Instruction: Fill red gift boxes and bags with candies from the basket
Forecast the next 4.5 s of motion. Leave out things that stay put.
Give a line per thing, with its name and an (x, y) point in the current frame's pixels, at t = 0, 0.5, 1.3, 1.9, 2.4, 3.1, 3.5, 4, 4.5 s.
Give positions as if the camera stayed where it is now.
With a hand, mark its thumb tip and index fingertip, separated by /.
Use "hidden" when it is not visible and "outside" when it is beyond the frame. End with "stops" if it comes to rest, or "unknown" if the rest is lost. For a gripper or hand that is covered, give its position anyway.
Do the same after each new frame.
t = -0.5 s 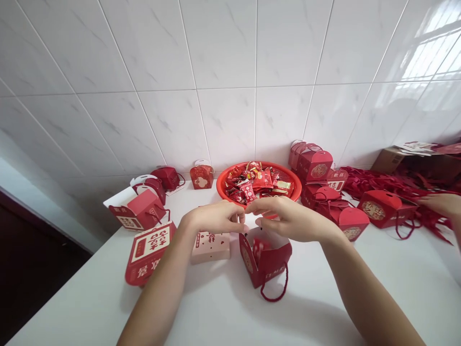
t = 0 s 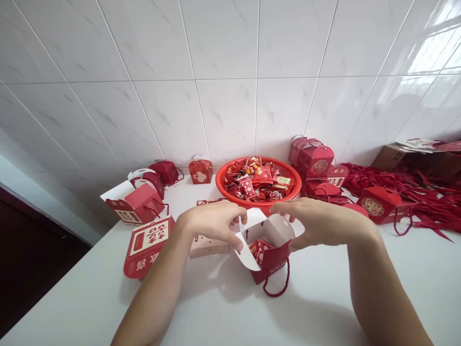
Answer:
red gift box with cord handle: (267, 252) (268, 261) (260, 263) (262, 251) (266, 249) (275, 247) (289, 261) (423, 251) (370, 207)
left hand: (243, 251)/(242, 229) (249, 272)/(249, 258) (261, 258)/(264, 241) (266, 238)/(257, 233) (268, 242)/(256, 237) (286, 224)/(287, 194) (313, 268)/(321, 210) (290, 235)/(297, 223) (285, 232)/(290, 223)
right hand: (290, 249)/(272, 225) (285, 244)/(282, 230) (284, 255)/(272, 241) (265, 255)/(262, 217) (270, 255)/(266, 216) (294, 219)/(293, 211) (295, 222)/(290, 223) (450, 201)/(440, 196) (372, 177)/(368, 176)

